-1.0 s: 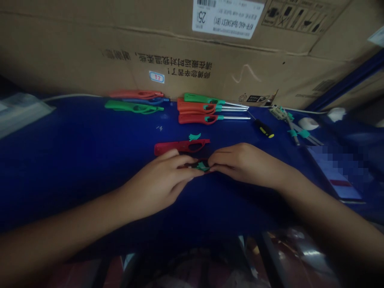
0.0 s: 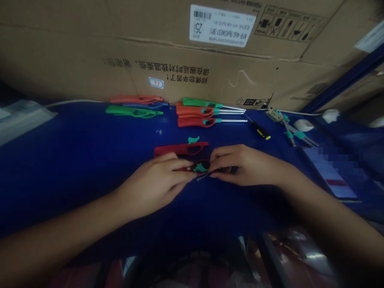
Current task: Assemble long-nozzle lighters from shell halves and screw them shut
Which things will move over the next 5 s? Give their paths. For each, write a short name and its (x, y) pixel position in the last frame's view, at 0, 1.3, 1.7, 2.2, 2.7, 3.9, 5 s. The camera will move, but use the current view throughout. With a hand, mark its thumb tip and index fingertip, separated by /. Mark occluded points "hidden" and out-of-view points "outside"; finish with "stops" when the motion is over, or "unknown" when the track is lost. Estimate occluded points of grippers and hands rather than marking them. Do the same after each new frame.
red lighter shell half with green trigger and metal nozzle: (197, 170) (199, 169) (202, 169) (197, 173) (197, 171) (191, 174) (197, 175)
clear lighter gas tank with valve: hidden hidden hidden hidden (272, 112) (177, 160) (183, 168)
left hand: (188, 177)/(199, 179) (188, 177)/(201, 179) (188, 177)/(202, 177) (187, 177)/(194, 166) (186, 176)/(195, 165) (195, 162)/(191, 159) (194, 173)/(199, 160)
right hand: (215, 176)/(209, 178) (217, 188)/(210, 185) (243, 124)/(236, 118) (270, 120)/(266, 116) (270, 121)/(270, 112) (203, 176)/(198, 176) (205, 171)/(199, 175)

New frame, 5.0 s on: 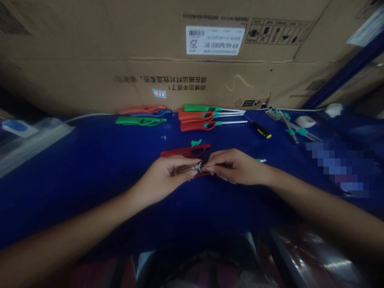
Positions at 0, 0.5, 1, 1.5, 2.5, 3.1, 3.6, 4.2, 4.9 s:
left hand: (198, 173)/(202, 162) (198, 176)/(201, 168) (199, 175)/(200, 167) (199, 176)/(204, 165) (200, 177)/(201, 168) (200, 178)/(202, 171) (201, 178)/(204, 169) stops
right hand: (208, 171)/(203, 175) (207, 170)/(203, 172) (205, 167)/(205, 168) (205, 171)/(205, 175) (203, 175)/(207, 176) (201, 175)/(205, 177) (202, 174)/(210, 176) (202, 173)/(205, 173) (203, 171)/(209, 171)

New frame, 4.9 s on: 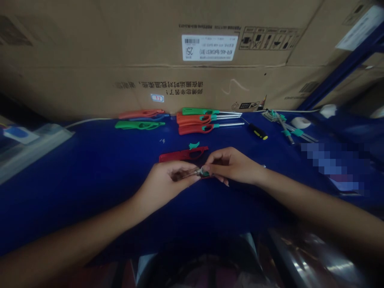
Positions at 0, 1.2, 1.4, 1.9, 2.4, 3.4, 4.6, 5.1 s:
red lighter shell half with green trigger and metal nozzle: (203, 176) (203, 176) (203, 176) (203, 176) (203, 176) (203, 176) (192, 179) (193, 180)
left hand: (199, 178)/(199, 171) (198, 175)/(197, 171) (198, 177)/(198, 171) (198, 175)/(199, 167) (190, 177)/(191, 174) (187, 179)/(191, 177) (185, 180)/(190, 180) (188, 184)/(190, 183)
right hand: (201, 173)/(207, 173) (204, 163)/(208, 170) (203, 166)/(206, 169) (201, 167)/(205, 170) (203, 160)/(205, 164) (203, 163)/(204, 165) (202, 178)/(197, 178) (202, 176)/(201, 180)

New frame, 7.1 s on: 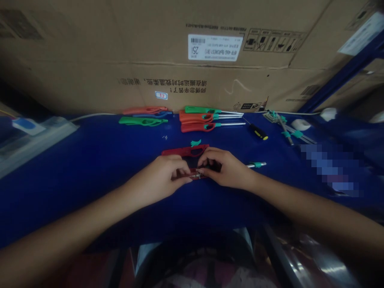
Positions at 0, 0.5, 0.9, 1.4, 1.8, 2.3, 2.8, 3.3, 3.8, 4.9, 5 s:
red lighter cover shell half: (185, 151) (185, 151) (185, 151) (185, 151) (185, 151) (185, 151) (185, 151) (184, 151) (184, 151) (196, 156) (195, 160)
left hand: (191, 178)/(190, 179) (191, 177)/(193, 178) (193, 176)/(193, 178) (191, 176)/(192, 178) (188, 174)/(193, 171) (186, 174)/(188, 176) (183, 174)/(186, 175) (178, 161)/(177, 158) (167, 159)/(171, 158) (183, 164)/(188, 152) (183, 167)/(189, 156)
right hand: (202, 170)/(199, 168) (204, 170)/(199, 170) (203, 170)/(198, 169) (201, 178)/(197, 171) (211, 167)/(202, 163) (216, 171)/(211, 173) (218, 172)/(211, 174) (214, 160)/(210, 162) (214, 155)/(205, 152) (211, 156)/(205, 147) (208, 166)/(205, 154)

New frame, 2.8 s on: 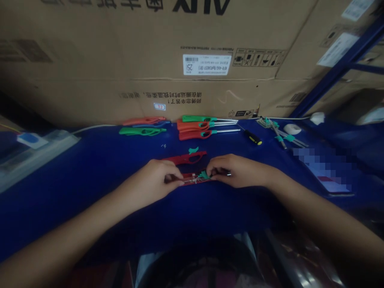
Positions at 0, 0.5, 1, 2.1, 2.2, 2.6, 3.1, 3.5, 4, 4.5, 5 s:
red lighter cover shell half: (184, 159) (182, 158) (182, 159) (193, 163) (193, 167) (193, 174) stops
left hand: (182, 181)/(185, 182) (176, 168)/(176, 166) (166, 167)/(170, 166) (182, 171)/(186, 159) (181, 174)/(187, 163) (181, 182)/(185, 175) (183, 183)/(185, 176) (182, 184)/(184, 178) (181, 184)/(186, 177) (182, 182)/(185, 179) (182, 186)/(183, 181)
right hand: (215, 177)/(209, 180) (211, 166)/(207, 168) (211, 161)/(203, 159) (208, 163)/(202, 154) (206, 172)/(203, 161) (205, 182)/(200, 169) (204, 182)/(199, 170) (205, 183)/(199, 171) (205, 183)/(200, 171) (206, 182)/(198, 170) (208, 182)/(199, 171)

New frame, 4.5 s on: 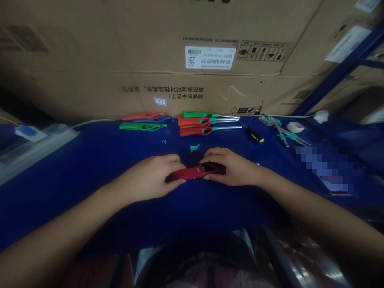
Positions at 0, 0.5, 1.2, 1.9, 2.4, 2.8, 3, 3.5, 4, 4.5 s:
red lighter shell half with green trigger and metal nozzle: (194, 178) (194, 179) (195, 178) (196, 177) (196, 175) (195, 175) (196, 174) (193, 174) (201, 170) (201, 169)
red lighter cover shell half: (194, 171) (194, 173) (194, 172) (195, 171) (193, 168) (192, 168) (191, 167) (187, 160) (195, 157) (195, 157)
left hand: (183, 179)/(186, 175) (183, 183)/(183, 177) (185, 183)/(183, 176) (184, 182)/(181, 177) (182, 177)/(180, 172) (183, 178)/(181, 173) (183, 176)/(181, 170) (183, 166)/(182, 157) (190, 182)/(202, 172) (187, 179)/(204, 173)
right hand: (206, 178)/(199, 166) (208, 179)/(200, 168) (211, 175)/(200, 163) (212, 175)/(199, 162) (213, 170)/(203, 163) (212, 169)/(208, 167) (212, 169)/(206, 164) (215, 173)/(210, 176) (217, 175)/(215, 182) (217, 176)/(213, 182)

